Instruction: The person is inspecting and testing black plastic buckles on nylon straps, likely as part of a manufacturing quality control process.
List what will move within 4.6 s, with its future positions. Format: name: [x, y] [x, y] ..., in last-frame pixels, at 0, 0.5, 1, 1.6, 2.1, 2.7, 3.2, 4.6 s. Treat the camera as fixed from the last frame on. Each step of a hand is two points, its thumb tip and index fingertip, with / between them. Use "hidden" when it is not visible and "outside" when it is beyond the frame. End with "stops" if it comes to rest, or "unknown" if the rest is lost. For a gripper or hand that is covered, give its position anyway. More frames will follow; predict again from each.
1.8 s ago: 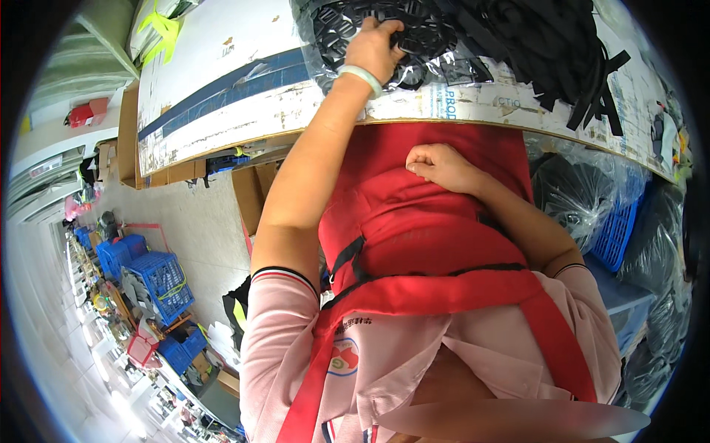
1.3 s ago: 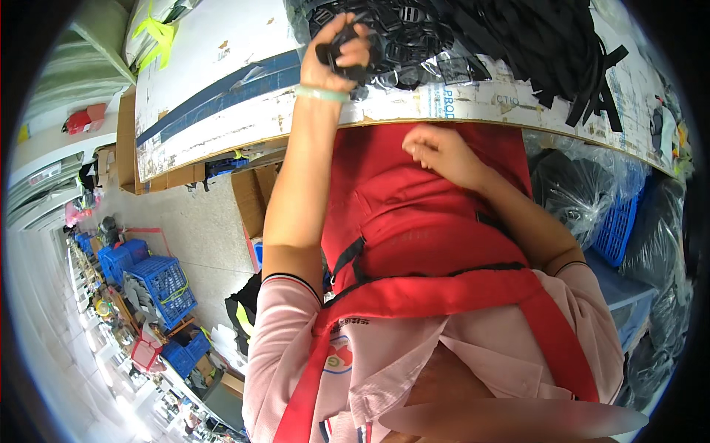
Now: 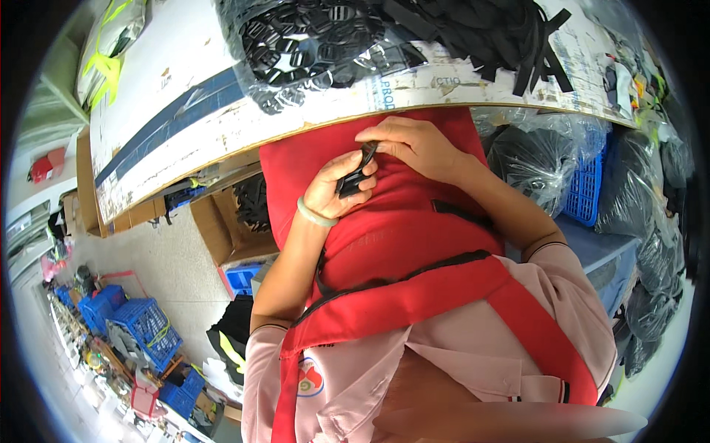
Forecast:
handful of black plastic buckles: [352, 182] [351, 175] [337, 172] [328, 158] [327, 182] [328, 181] [340, 174] [316, 211]
black plastic buckle: [368, 150] [367, 140] [349, 120] [346, 125] [353, 122] [341, 137] [350, 134] hidden
black nylon strap: hidden [472, 52] [388, 169] [383, 174] [372, 168] [367, 177] [361, 151] hidden
left hand: [347, 151]/[364, 160] [352, 144]/[364, 152] [348, 137]/[354, 132] [350, 141]/[345, 128] [336, 145]/[339, 128] [335, 138]/[345, 135] [347, 142]/[347, 134] [326, 183]/[320, 155]
right hand: [385, 141]/[371, 135] [456, 52]/[450, 39] [375, 147]/[370, 151] [369, 122]/[360, 134] [367, 125]/[360, 120] [355, 139]/[347, 133] [360, 143]/[363, 130] [325, 171]/[328, 172]

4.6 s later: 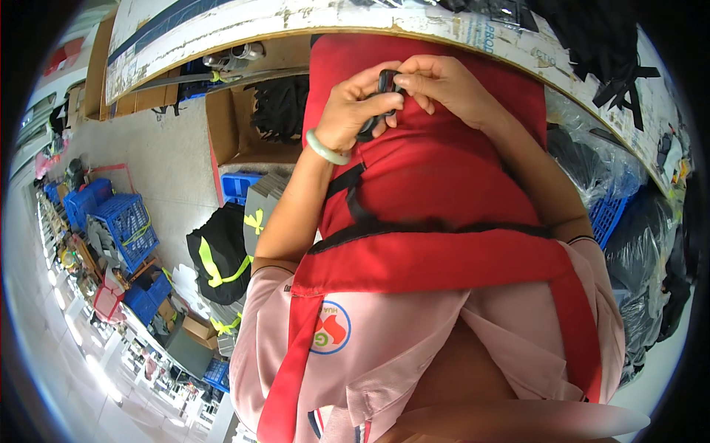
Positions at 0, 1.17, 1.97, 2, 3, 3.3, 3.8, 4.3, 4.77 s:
handful of black plastic buckles: [369, 124] [410, 85] [403, 75] [403, 76] [401, 97] [403, 105] [359, 131] [369, 123] [377, 118]
black plastic buckle: [388, 82] [435, 79] [433, 60] [434, 61] [421, 63] [428, 64] [395, 96] hidden hidden
black nylon strap: hidden [480, 115] [470, 103] [470, 104] [440, 81] [435, 87] [433, 107] hidden hidden
left hand: [394, 97]/[394, 69] [443, 94]/[441, 90] [429, 72]/[428, 65] [429, 72]/[428, 65] [420, 60]/[423, 62] [426, 67]/[426, 61] [379, 91]/[387, 87] [333, 94]/[343, 93] [382, 75]/[408, 86]
right hand: [399, 84]/[398, 88] [454, 87]/[446, 79] [454, 66]/[446, 76] [454, 64]/[446, 74] [452, 73]/[448, 69] [441, 75]/[443, 70] [424, 63]/[422, 76] [381, 103]/[378, 106] [417, 83]/[415, 91]

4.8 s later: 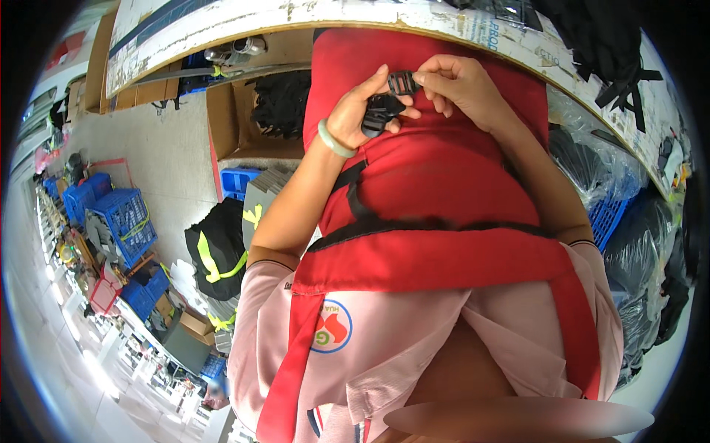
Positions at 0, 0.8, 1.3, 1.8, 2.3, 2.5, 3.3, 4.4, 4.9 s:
handful of black plastic buckles: [379, 113] [404, 99] [395, 104] [411, 91] [407, 85] [409, 84] [403, 104] hidden hidden
black plastic buckle: [403, 83] [423, 66] [414, 72] [433, 56] [437, 62] [442, 60] [428, 66] [428, 69] [345, 119]
black nylon strap: hidden outside [551, 30] [479, 128] [469, 109] [470, 107] [445, 89] [434, 87] [366, 89]
left hand: [385, 70]/[411, 82] [412, 67]/[419, 75] [404, 72]/[412, 81] [428, 67]/[434, 66] [434, 75]/[437, 61] [435, 72]/[437, 58] [421, 67]/[430, 75] [420, 76]/[422, 66] [330, 112]/[335, 103]
right hand: [420, 79]/[418, 87] [535, 16]/[542, 11] [572, 52]/[572, 43] [476, 87]/[463, 83] [462, 60]/[454, 77] [466, 58]/[458, 75] [445, 69]/[438, 63] [438, 74]/[435, 63] [422, 61]/[420, 71]

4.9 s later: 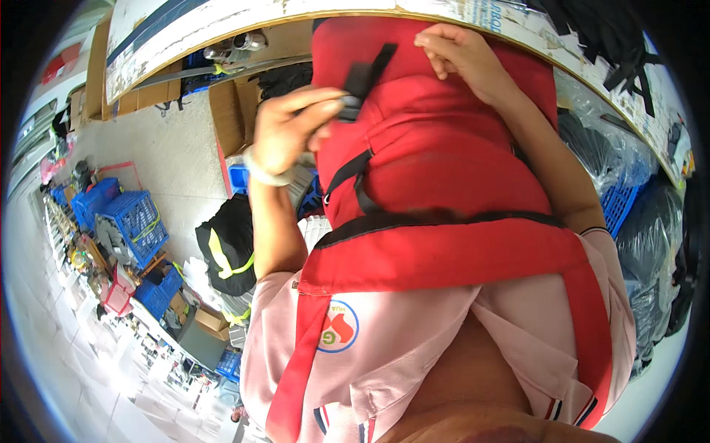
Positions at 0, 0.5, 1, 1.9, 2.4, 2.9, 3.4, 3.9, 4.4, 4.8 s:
handful of black plastic buckles: hidden hidden [382, 86] hidden hidden [389, 90] [394, 64] [385, 77] [377, 91] [369, 103]
black plastic buckle: hidden hidden [393, 47] [418, 50] [422, 53] [417, 56] [426, 52] [423, 52] [248, 120] hidden
black nylon strap: hidden hidden hidden [447, 78] [449, 86] [426, 59] [436, 74] [430, 71] [305, 104] hidden
left hand: [331, 101]/[336, 92] [375, 61]/[385, 48] [392, 47]/[400, 47] [428, 64]/[433, 74] [427, 64]/[428, 70] [414, 57]/[424, 57] [420, 52]/[422, 48] [418, 56]/[420, 49] [237, 106]/[245, 95] [363, 56]/[383, 46]
right hand: [423, 43]/[422, 54] [383, 78]/[383, 86] [428, 60]/[422, 61] [454, 97]/[451, 93] [451, 59]/[438, 70] [440, 57]/[431, 57] [442, 76]/[456, 88] [435, 65]/[445, 79] [426, 44]/[424, 54] [374, 86]/[373, 86]

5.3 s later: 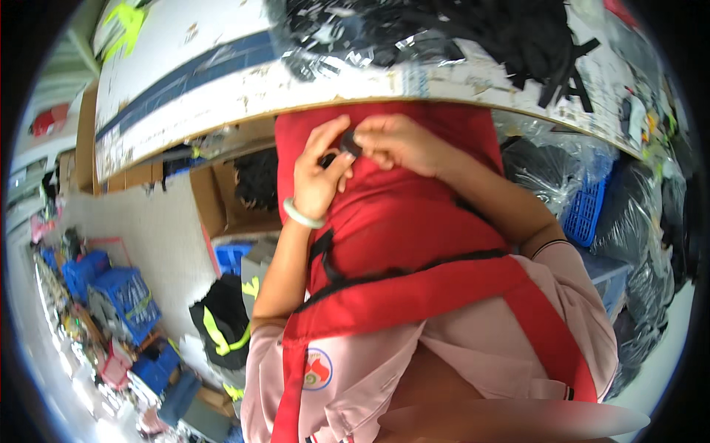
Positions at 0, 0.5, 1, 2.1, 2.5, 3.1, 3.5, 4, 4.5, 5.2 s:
handful of black plastic buckles: [328, 159] [353, 154] [335, 139] [346, 168] hidden hidden hidden [324, 180] [331, 193] hidden
black plastic buckle: [351, 142] [365, 114] [356, 113] [361, 131] [367, 126] [313, 219] hidden hidden hidden hidden
black nylon strap: hidden hidden [399, 147] [390, 158] [383, 144] [334, 181] hidden hidden hidden hidden
black nylon strap: hidden hidden [433, 76] [412, 80] [419, 80] [419, 80] [356, 177] [342, 144] [349, 157] [369, 159]
black plastic buckle: hidden hidden hidden hidden hidden hidden hidden [331, 151] [346, 167] [344, 142]
left hand: [351, 155]/[348, 127] [360, 116]/[369, 126] [355, 124]/[359, 116] [350, 127]/[363, 132] [365, 134]/[365, 126] [295, 209]/[304, 204] [243, 190]/[242, 174] [320, 147]/[337, 145] [335, 159]/[352, 167] [350, 152]/[350, 143]
right hand: [362, 134]/[355, 143] [426, 15]/[427, 7] [372, 118]/[372, 129] [374, 133]/[373, 122] [382, 142]/[396, 155] [374, 135]/[375, 139] [366, 169]/[355, 164] [351, 147]/[345, 145] [354, 157]/[349, 154] [360, 139]/[361, 152]

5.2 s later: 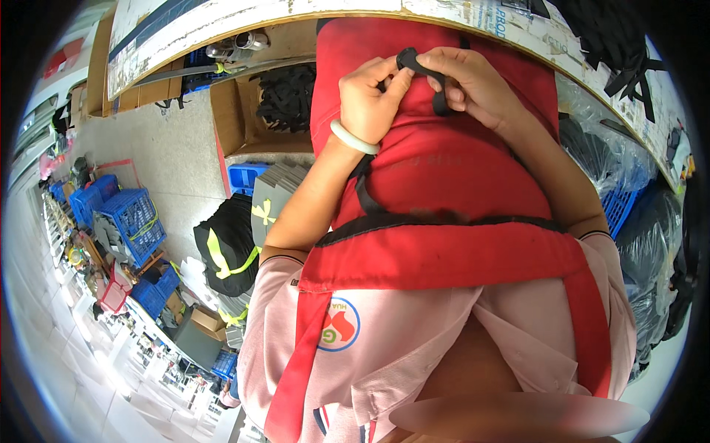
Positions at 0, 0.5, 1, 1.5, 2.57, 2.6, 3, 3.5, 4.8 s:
black nylon strap: [434, 82] [416, 54] [424, 67] [428, 79] hidden hidden hidden hidden hidden
black plastic buckle: hidden hidden hidden hidden hidden hidden [407, 46] [417, 34] [429, 41]
black nylon strap: hidden hidden hidden hidden hidden hidden hidden outside [456, 66]
left hand: [409, 73]/[410, 63] [408, 69]/[410, 63] [403, 54]/[408, 51] [411, 59]/[413, 54] [334, 84]/[326, 63] [352, 78]/[344, 56] [391, 59]/[395, 46] [410, 39]/[416, 38] [409, 42]/[420, 40]
right hand: [427, 60]/[423, 75] [425, 48]/[414, 51] [431, 67]/[441, 79] [434, 77]/[447, 88] [367, 96]/[364, 97] [371, 96]/[368, 97] [425, 46]/[418, 54] [544, 1]/outside [443, 40]/[436, 42]

